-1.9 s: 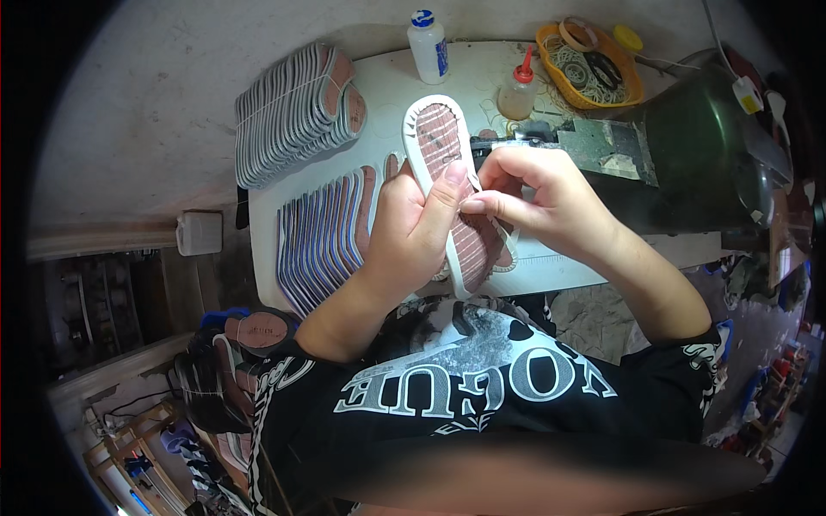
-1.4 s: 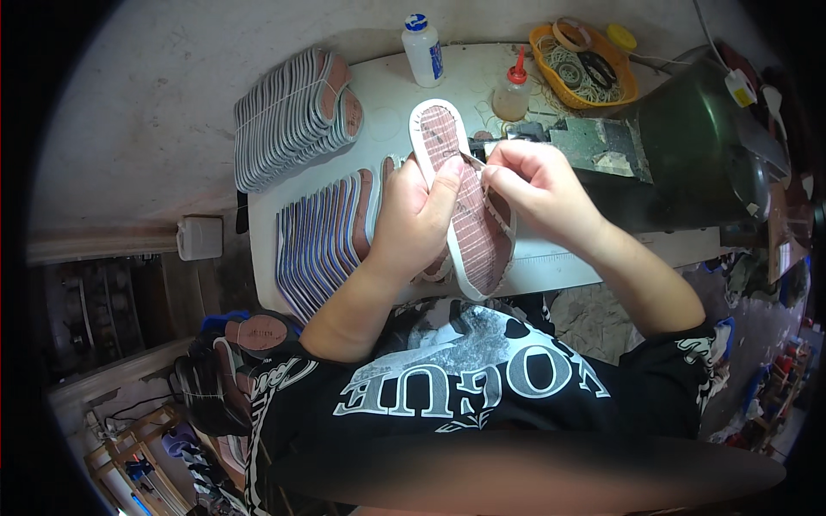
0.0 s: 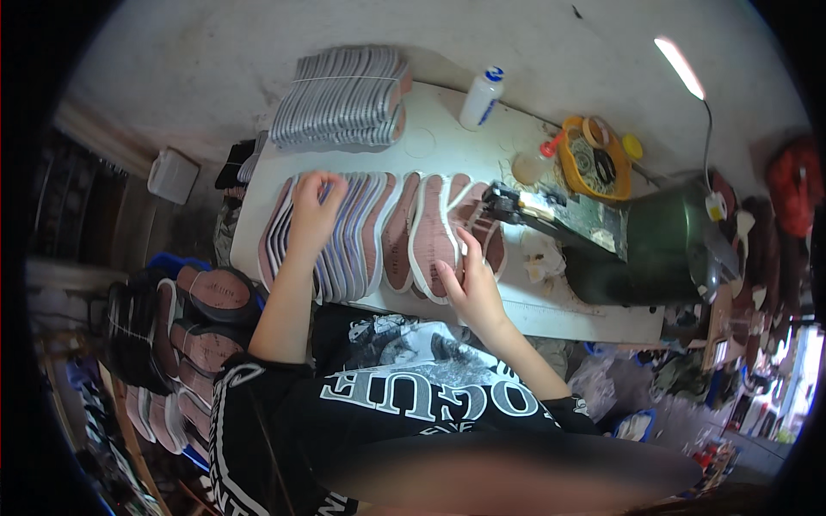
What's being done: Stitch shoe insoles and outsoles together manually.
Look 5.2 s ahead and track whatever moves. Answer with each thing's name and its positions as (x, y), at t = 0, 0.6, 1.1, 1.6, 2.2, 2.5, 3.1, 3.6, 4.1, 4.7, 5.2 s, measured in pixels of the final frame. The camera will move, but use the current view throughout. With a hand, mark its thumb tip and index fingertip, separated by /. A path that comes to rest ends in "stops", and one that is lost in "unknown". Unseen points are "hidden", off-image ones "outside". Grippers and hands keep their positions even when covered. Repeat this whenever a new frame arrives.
pink insole with white edging: (435, 236) (419, 222) (419, 222) hidden hidden hidden hidden hidden hidden hidden hidden
pink insole with white edging: hidden (276, 243) (276, 243) (438, 244) (487, 215) (511, 217) (499, 207) (485, 197) (465, 198) (479, 235) (495, 233)
left hand: (344, 182)/(337, 183) (377, 237)/(363, 214) (365, 227)/(365, 211) (436, 215)/(448, 197) (513, 210)/(501, 190) (519, 183)/(502, 168) (533, 180)/(532, 140) (525, 188)/(511, 168) (511, 187)/(482, 177) (524, 193)/(494, 208) (523, 204)/(492, 206)
right hand: (447, 267)/(461, 238) (395, 262)/(399, 247) (386, 252)/(389, 234) (516, 271)/(481, 250) (489, 282)/(477, 271) (524, 263)/(509, 249) (521, 233)/(498, 230) (526, 220)/(502, 211) (541, 207)/(515, 202) (529, 214)/(513, 208) (529, 221)/(514, 220)

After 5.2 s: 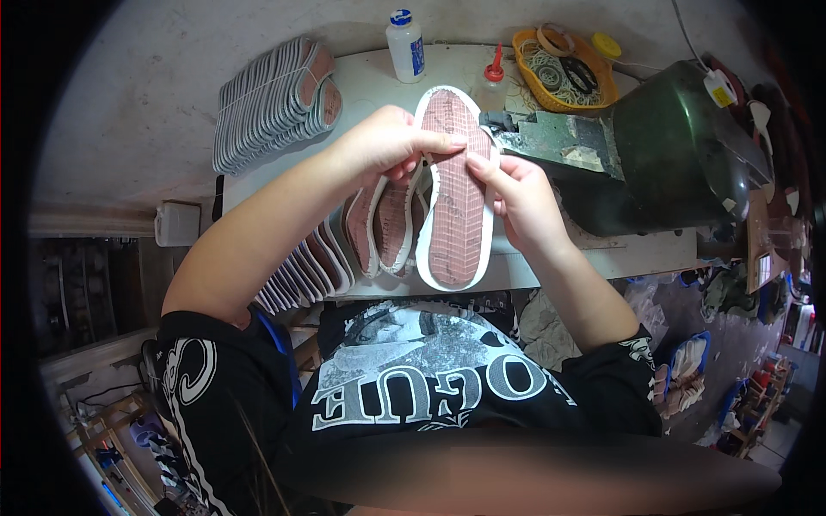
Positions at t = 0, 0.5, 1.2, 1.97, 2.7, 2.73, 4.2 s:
pink insole with white edging: (456, 188) (463, 156) (451, 132) (395, 181) (482, 190) (480, 188) (430, 177)
left hand: (464, 148)/(433, 162) (465, 103)/(429, 133) (459, 140)/(451, 112) (458, 139)/(432, 150) (465, 129)/(422, 165) (464, 126)/(420, 161) (433, 164)/(433, 139)
right hand: (477, 166)/(462, 169) (460, 220)/(442, 231) (484, 154)/(450, 168) (479, 138)/(457, 151) (501, 243)/(484, 239) (500, 238)/(482, 233) (461, 190)/(469, 204)

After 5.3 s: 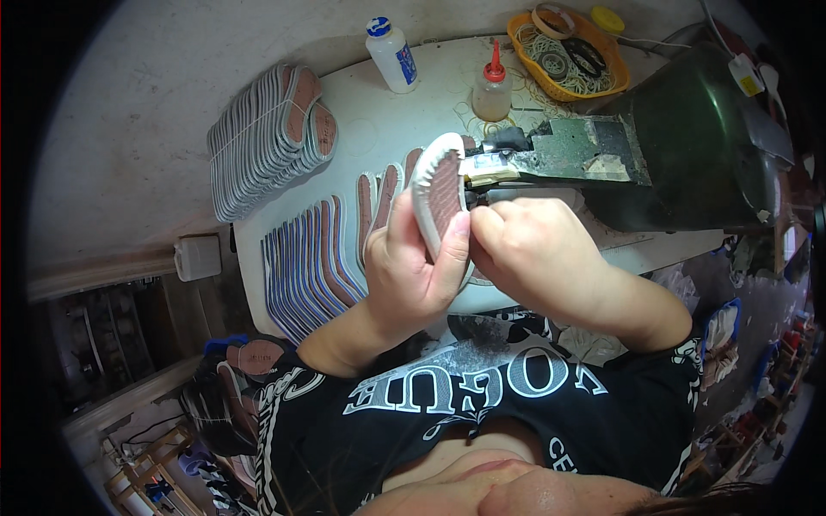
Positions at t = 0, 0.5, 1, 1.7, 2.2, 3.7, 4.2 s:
pink insole with white edging: (445, 206) (429, 216) (432, 225) (446, 204) (476, 163) hidden hidden
pink insole with white edging: hidden hidden hidden hidden hidden (392, 259) (442, 220)
left hand: (463, 220)/(443, 187) (434, 209)/(415, 171) (439, 224)/(424, 187) (431, 153)/(433, 134) (465, 107)/(443, 104) (373, 238)/(377, 208) (452, 213)/(447, 178)
right hand: (492, 249)/(493, 240) (469, 238)/(480, 227) (479, 238)/(484, 226) (484, 298)/(461, 283) (488, 226)/(471, 232) (437, 278)/(408, 274) (458, 256)/(461, 266)

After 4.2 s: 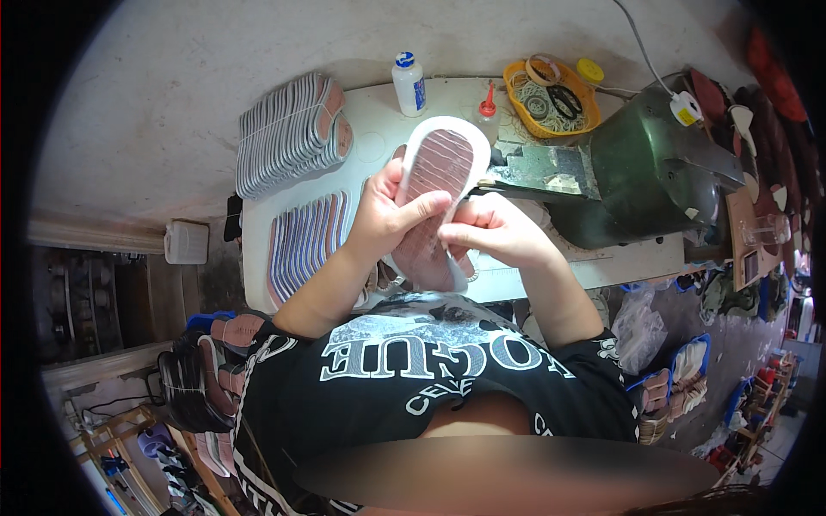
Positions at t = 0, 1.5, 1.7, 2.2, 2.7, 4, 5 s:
pink insole with white edging: (435, 206) (457, 187) (448, 189) (433, 178) (416, 189) (455, 201) (446, 187)
left hand: (444, 200)/(442, 176) (460, 135)/(445, 136) (451, 121)/(428, 114) (448, 172)/(440, 149) (445, 168)/(416, 166) (445, 154)/(430, 183) (463, 189)/(445, 161)
right hand: (444, 234)/(445, 246) (466, 244)/(448, 253) (461, 229)/(441, 239) (468, 183)/(441, 194) (473, 174)/(450, 188) (453, 272)/(442, 274) (485, 197)/(457, 206)

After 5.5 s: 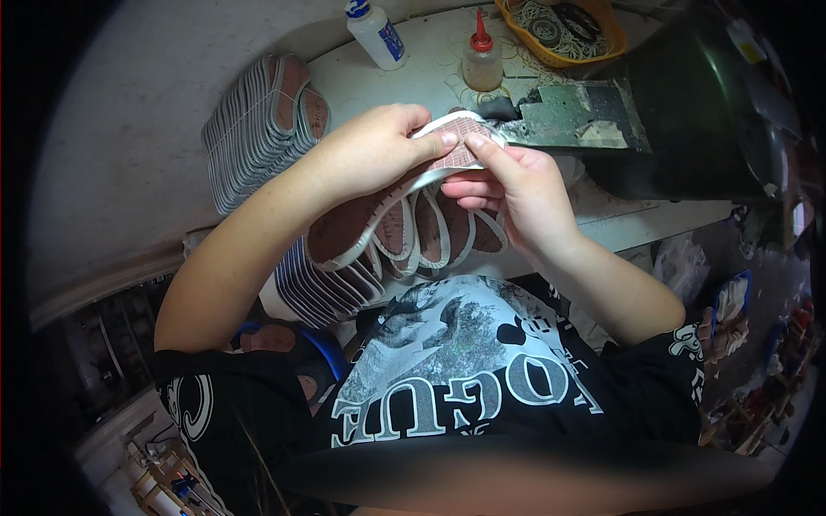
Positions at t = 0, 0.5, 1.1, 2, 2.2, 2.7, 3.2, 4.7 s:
pink insole with white edging: (394, 191) (466, 202) (479, 184) (379, 217) (368, 225) (378, 195) hidden hidden
pink insole with white edging: hidden hidden hidden (271, 281) (271, 281) (273, 275) (389, 224) (464, 156)
left hand: (456, 140)/(420, 154) (466, 119)/(436, 162) (454, 111)/(417, 163) (353, 183)/(362, 151) (306, 197)/(326, 169) (284, 262)/(263, 269) (367, 206)/(393, 171) (458, 97)/(447, 96)
right hand: (479, 138)/(457, 156) (479, 121)/(462, 140) (528, 216)/(505, 216) (413, 288)/(423, 278) (405, 292)/(430, 282) (432, 307)/(443, 291) (419, 234)/(382, 221) (498, 228)/(479, 224)

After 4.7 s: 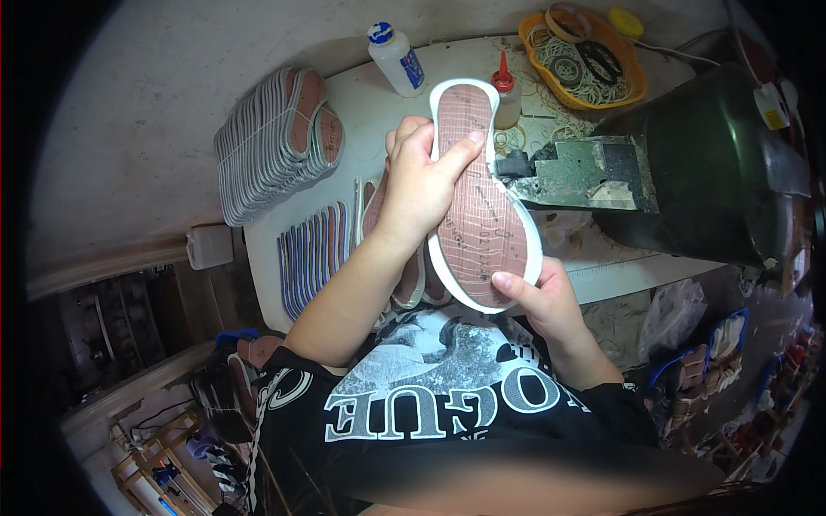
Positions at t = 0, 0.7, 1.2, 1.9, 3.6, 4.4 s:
pink insole with white edging: (478, 200) (452, 192) (433, 188) (466, 249) (459, 173) (453, 264)
left hand: (476, 140)/(465, 136) (455, 206)/(483, 145) (454, 192)/(428, 162) (487, 189)/(447, 229) (467, 193)/(456, 151) (479, 185)/(449, 221)
right hand: (503, 271)/(485, 264) (470, 230)/(446, 239) (482, 203)/(450, 212) (465, 264)/(455, 243) (492, 210)/(465, 214) (510, 209)/(484, 224)

